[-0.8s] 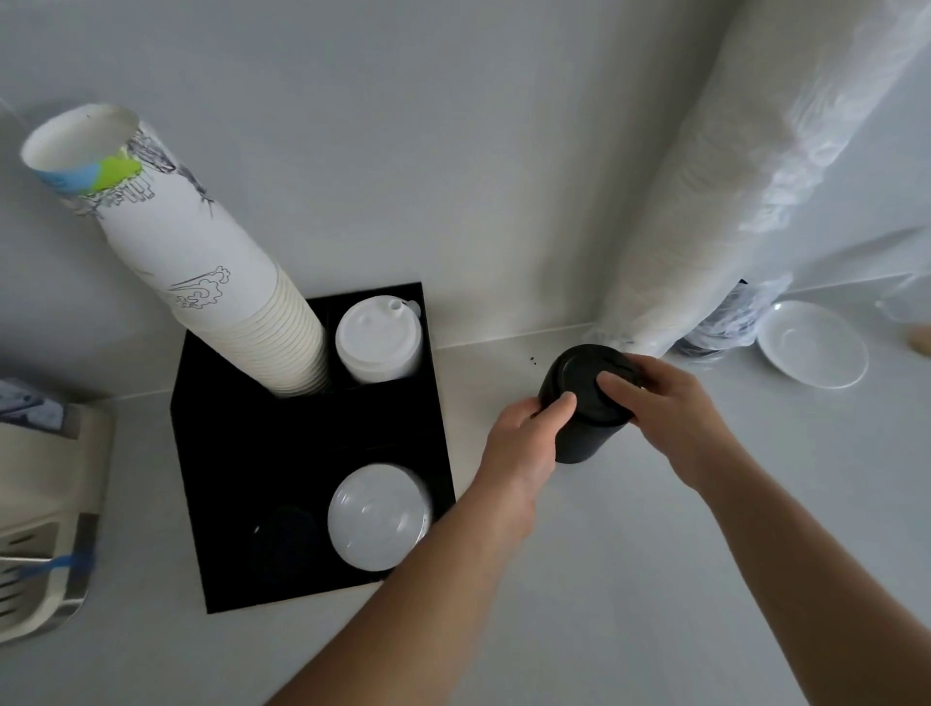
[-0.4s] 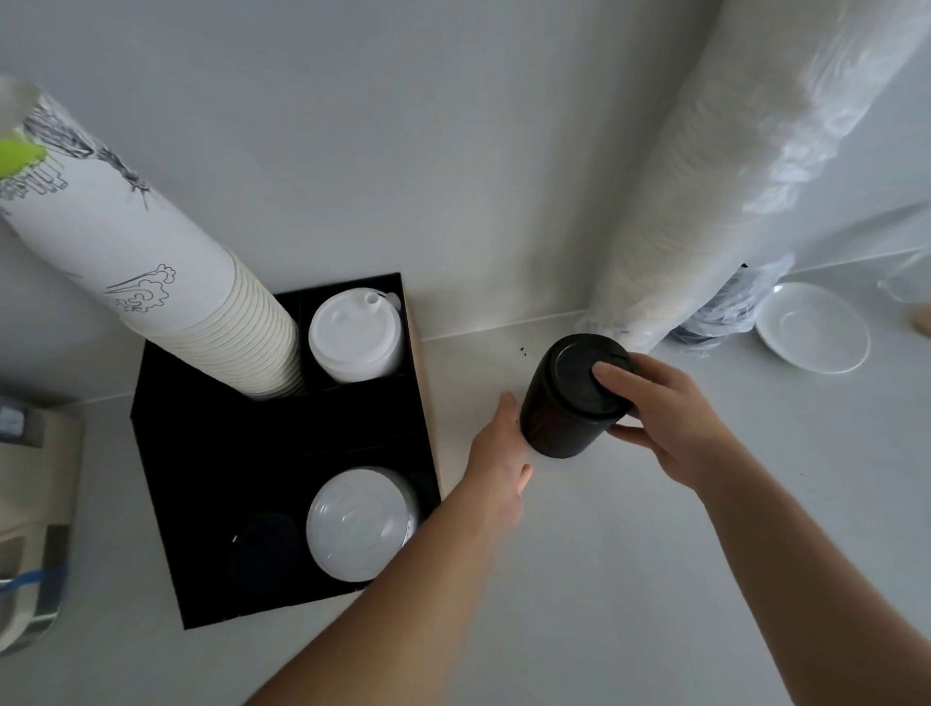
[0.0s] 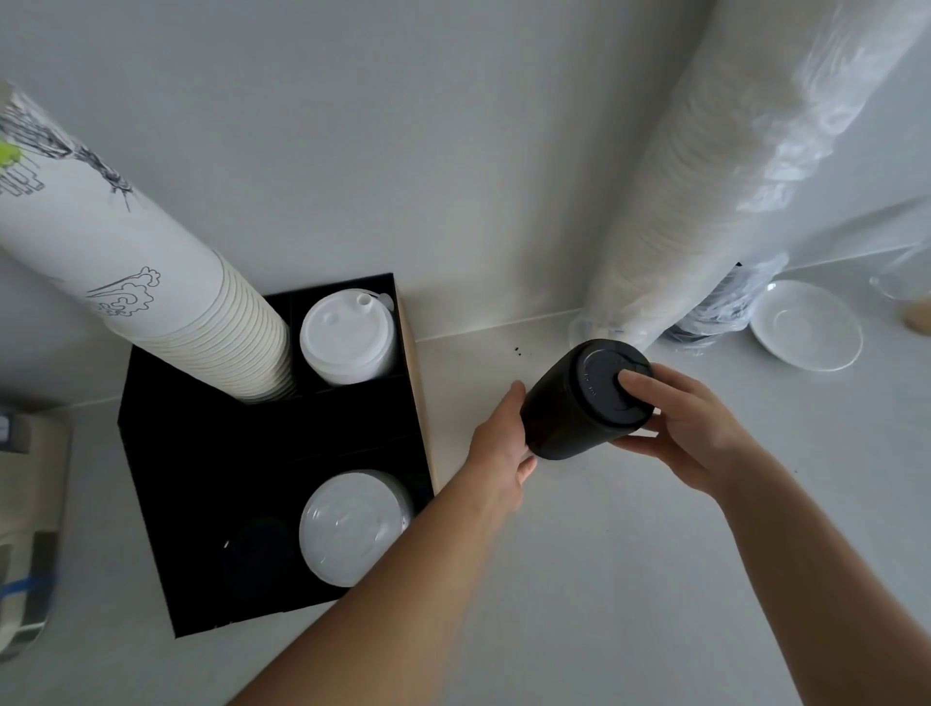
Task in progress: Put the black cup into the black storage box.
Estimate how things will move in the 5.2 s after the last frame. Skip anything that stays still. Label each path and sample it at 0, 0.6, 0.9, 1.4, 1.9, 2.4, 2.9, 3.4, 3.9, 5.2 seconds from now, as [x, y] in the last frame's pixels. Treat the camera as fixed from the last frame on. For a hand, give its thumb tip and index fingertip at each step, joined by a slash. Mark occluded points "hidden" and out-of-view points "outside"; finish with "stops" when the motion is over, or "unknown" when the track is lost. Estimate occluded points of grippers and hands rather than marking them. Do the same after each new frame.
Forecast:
black lidded cup: [588, 399] [576, 439] [539, 497] [326, 602] [191, 592] [195, 553] [200, 549] [185, 579] [189, 571] [213, 525]
left hand: [523, 382]/[533, 409] [512, 433]/[527, 448] [457, 510]/[482, 508] [249, 650]/[315, 621] [145, 673]/[230, 631] [151, 642]/[239, 608] [163, 628]/[227, 613] [171, 583]/[184, 554] [128, 598]/[178, 569] [128, 570]/[185, 551]
right hand: [617, 379]/[601, 369] [604, 423]/[586, 402] [569, 499]/[533, 450] [277, 669]/[291, 572] [81, 623]/[84, 569] [115, 552]/[118, 526] [138, 536]/[125, 516] [133, 570]/[129, 527] [200, 548]/[172, 508] [230, 479]/[223, 432]

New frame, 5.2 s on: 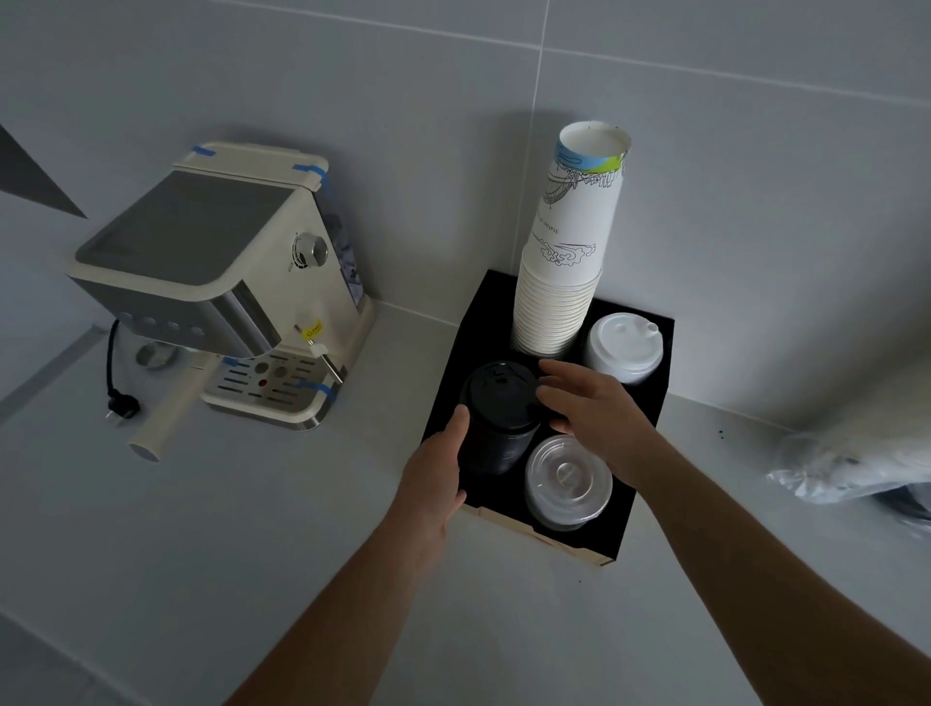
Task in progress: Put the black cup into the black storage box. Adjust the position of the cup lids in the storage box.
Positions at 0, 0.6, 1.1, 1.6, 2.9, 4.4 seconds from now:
stack of clear plastic lids: [567, 482] [567, 482] [587, 474] [590, 471] [599, 469] [599, 469]
left hand: [466, 408]/[462, 423] [536, 503]/[521, 486] [577, 497]/[587, 468] [574, 465]/[569, 461] [607, 476]/[596, 436] [621, 368]/[613, 356]
right hand: [538, 391]/[535, 362] [595, 488]/[596, 436] [580, 507]/[596, 466] [601, 513]/[602, 488] [646, 443]/[652, 406] [628, 363]/[648, 335]

